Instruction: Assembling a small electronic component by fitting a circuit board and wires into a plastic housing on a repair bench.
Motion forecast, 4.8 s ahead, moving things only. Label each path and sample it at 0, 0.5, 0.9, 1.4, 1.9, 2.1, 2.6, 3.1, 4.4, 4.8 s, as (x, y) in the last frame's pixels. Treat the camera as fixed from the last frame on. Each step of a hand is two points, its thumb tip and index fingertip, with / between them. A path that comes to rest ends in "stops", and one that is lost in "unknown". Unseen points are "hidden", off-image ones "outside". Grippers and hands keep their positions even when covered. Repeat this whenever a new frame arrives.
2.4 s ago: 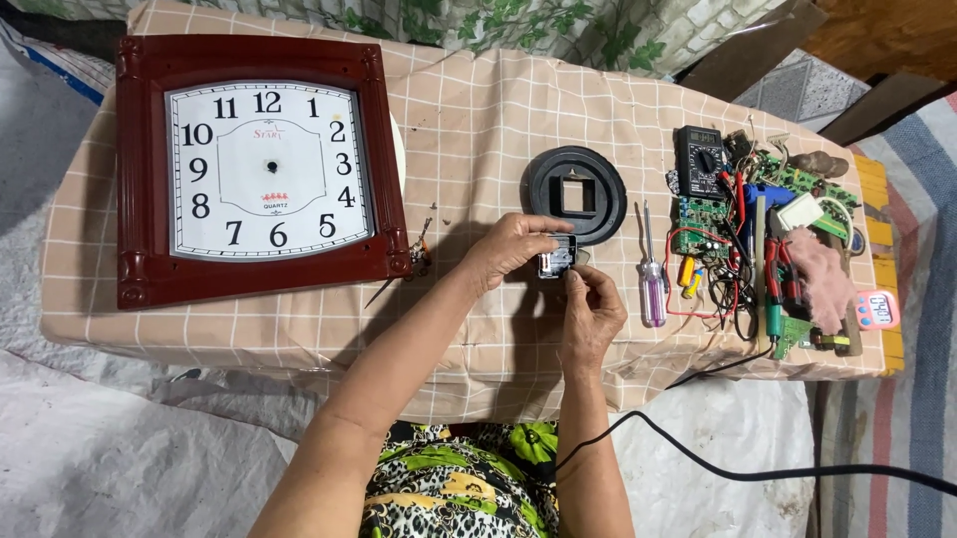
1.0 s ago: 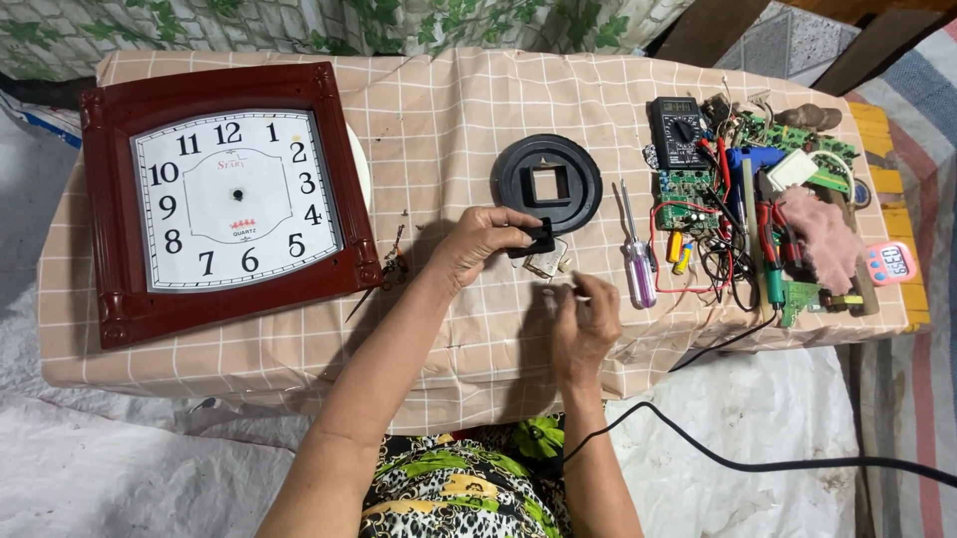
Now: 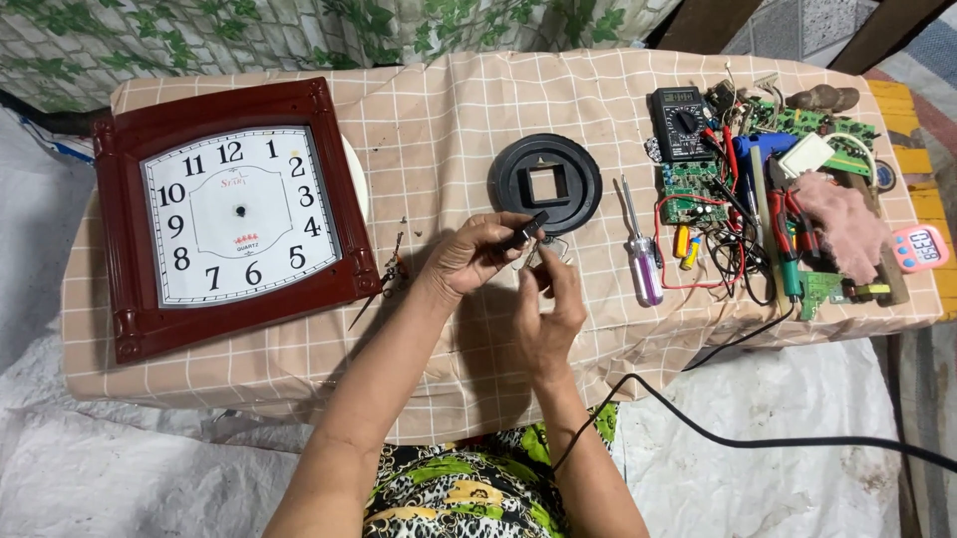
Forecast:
black clock movement housing: (523, 235) (532, 247) (526, 238) (527, 243) (520, 245) (519, 241) (516, 241) (503, 223) (521, 240) (523, 241)
left hand: (508, 234)/(528, 219) (524, 247)/(542, 229) (524, 245)/(534, 215) (524, 248)/(529, 214) (519, 240)/(524, 208) (516, 239)/(520, 207) (511, 241)/(519, 206) (496, 225)/(496, 186) (511, 237)/(518, 204) (513, 241)/(522, 207)
right hand: (524, 268)/(540, 243) (533, 253)/(533, 252) (583, 267)/(587, 258) (565, 279)/(568, 264) (543, 290)/(546, 284) (530, 290)/(532, 284) (503, 296)/(502, 287) (568, 289)/(572, 278) (524, 270)/(528, 265) (521, 260)/(525, 256)

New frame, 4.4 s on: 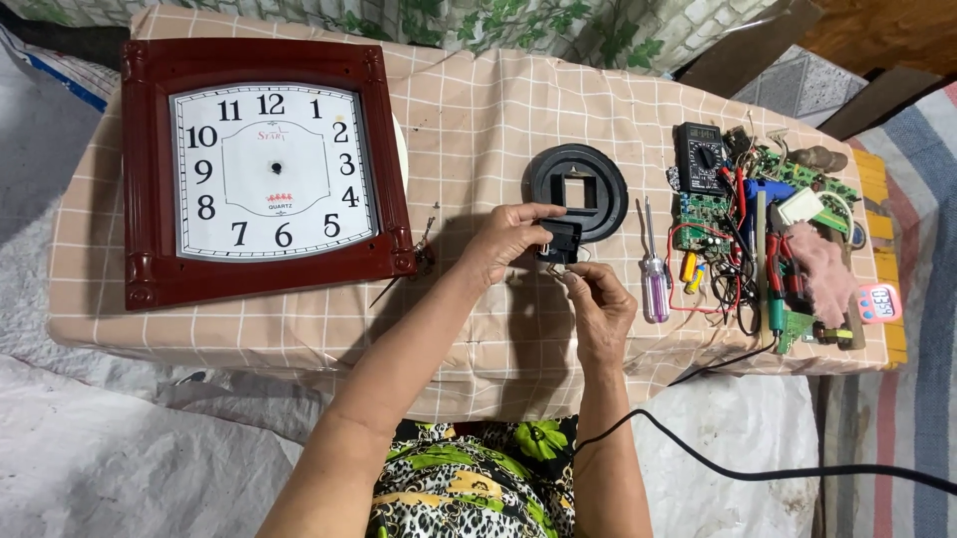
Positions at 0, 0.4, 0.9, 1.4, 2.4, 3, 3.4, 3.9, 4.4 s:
right hand: (564, 272)/(569, 267) (563, 261)/(567, 258) (567, 258)/(570, 255) (571, 259)/(574, 258) (567, 258)/(572, 256) (568, 248)/(578, 245) (572, 264)/(575, 260) (566, 271)/(569, 263) (571, 257)/(571, 250)

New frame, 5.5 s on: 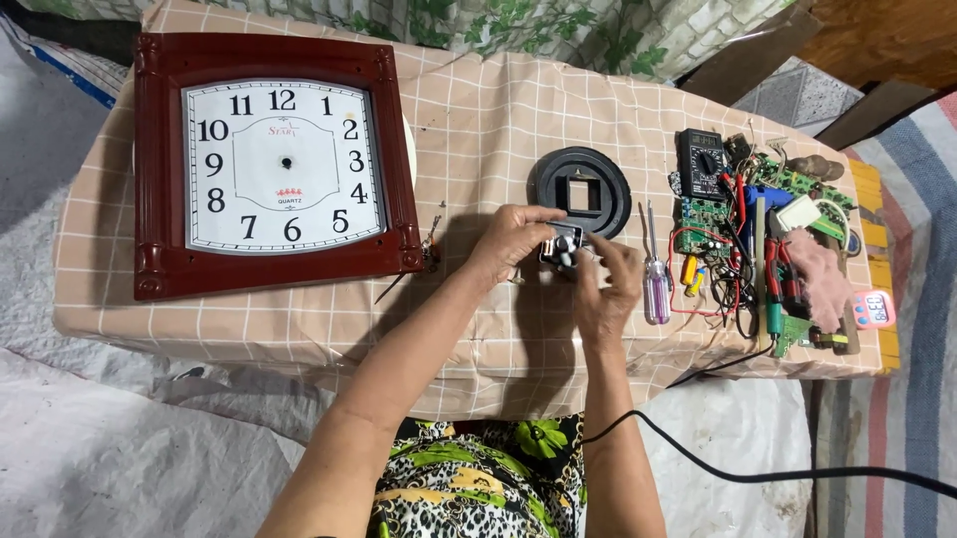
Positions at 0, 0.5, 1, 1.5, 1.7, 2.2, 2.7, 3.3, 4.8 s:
black clock movement housing: (561, 247) (536, 212) (550, 230) (557, 241) (560, 244) (561, 243) (545, 220) stops
left hand: (553, 231)/(564, 209) (530, 203)/(532, 180) (546, 218)/(554, 193) (546, 227)/(561, 202) (550, 229)/(564, 205) (550, 229)/(565, 206) (537, 210)/(543, 186) stops
right hand: (582, 249)/(588, 237) (549, 275)/(551, 257) (573, 252)/(572, 244) (573, 258)/(569, 253) (568, 256)/(571, 249) (579, 266)/(575, 256) (518, 296)/(520, 277) (527, 276)/(528, 270) (524, 273)/(526, 262)

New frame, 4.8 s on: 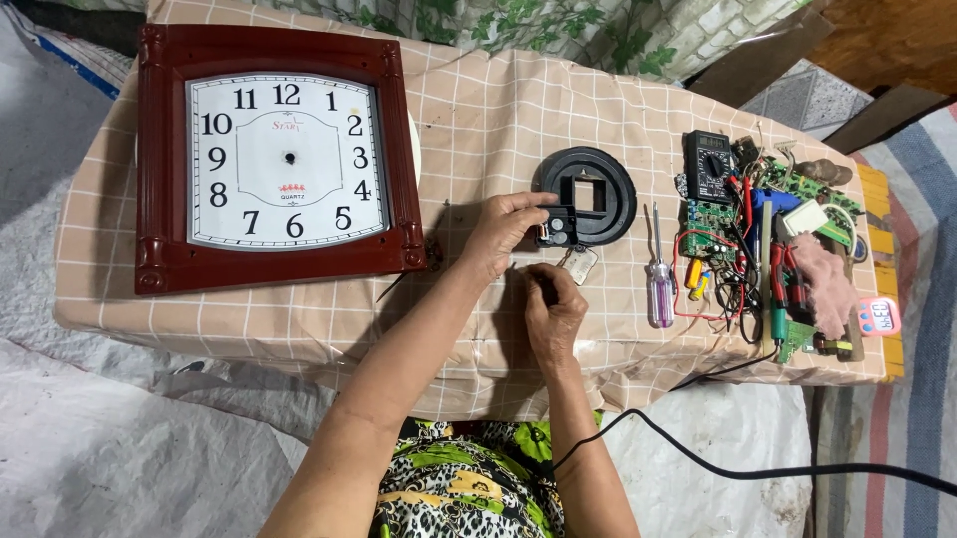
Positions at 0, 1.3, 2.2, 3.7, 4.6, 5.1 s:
black clock movement housing: (556, 227) (558, 217) (549, 206) (556, 241) (569, 249) (571, 256)
clear plastic cover: (579, 265) (579, 265) (579, 265) (599, 259) (590, 273) (575, 263)
left hand: (548, 211)/(554, 191) (557, 205)/(557, 175) (546, 198)/(541, 174) (552, 224)/(557, 206) (556, 239)/(566, 220) (556, 244)/(567, 226)
right hand: (529, 274)/(531, 264) (493, 277)/(496, 282) (612, 230)/(609, 219) (584, 256)/(611, 238) (603, 276)/(617, 262) (587, 269)/(603, 262)

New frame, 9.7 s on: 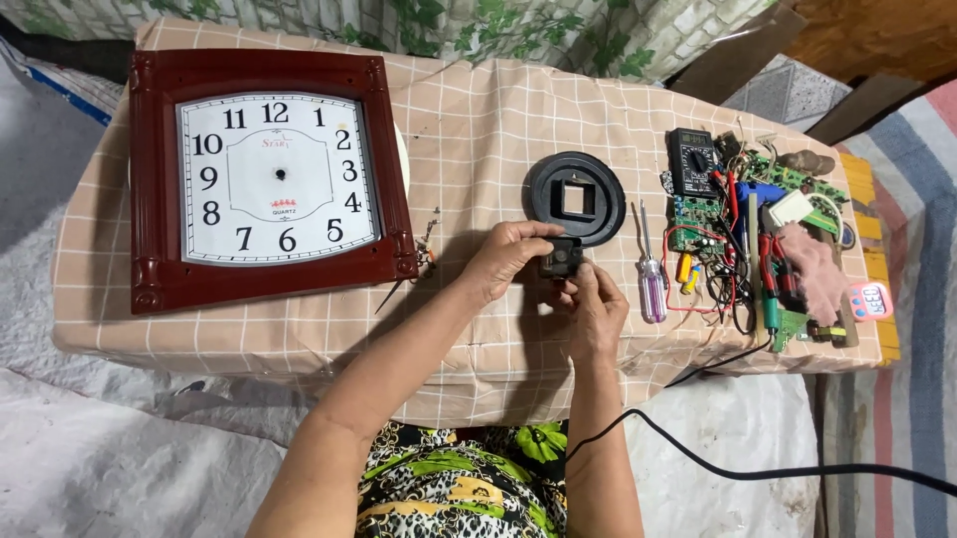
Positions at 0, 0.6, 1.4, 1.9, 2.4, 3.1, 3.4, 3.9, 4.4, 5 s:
black clock movement housing: (561, 257) (572, 252) (565, 252) (560, 251) (559, 251) (554, 250) (552, 252) (547, 251) (545, 231) (534, 239)
left hand: (554, 250)/(563, 227) (559, 254)/(561, 221) (555, 251)/(563, 216) (556, 242)/(563, 221) (568, 252)/(570, 221) (560, 235)/(576, 225) (560, 238)/(574, 227) (560, 238)/(572, 226) (539, 257)/(532, 218) (452, 230)/(440, 231)
right hand: (588, 267)/(582, 260) (587, 273)/(589, 261) (574, 277)/(577, 267) (561, 279)/(569, 267) (550, 274)/(572, 260) (566, 255)/(578, 247) (568, 254)/(575, 250) (582, 261)/(583, 259) (484, 259)/(484, 249) (441, 239)/(426, 232)

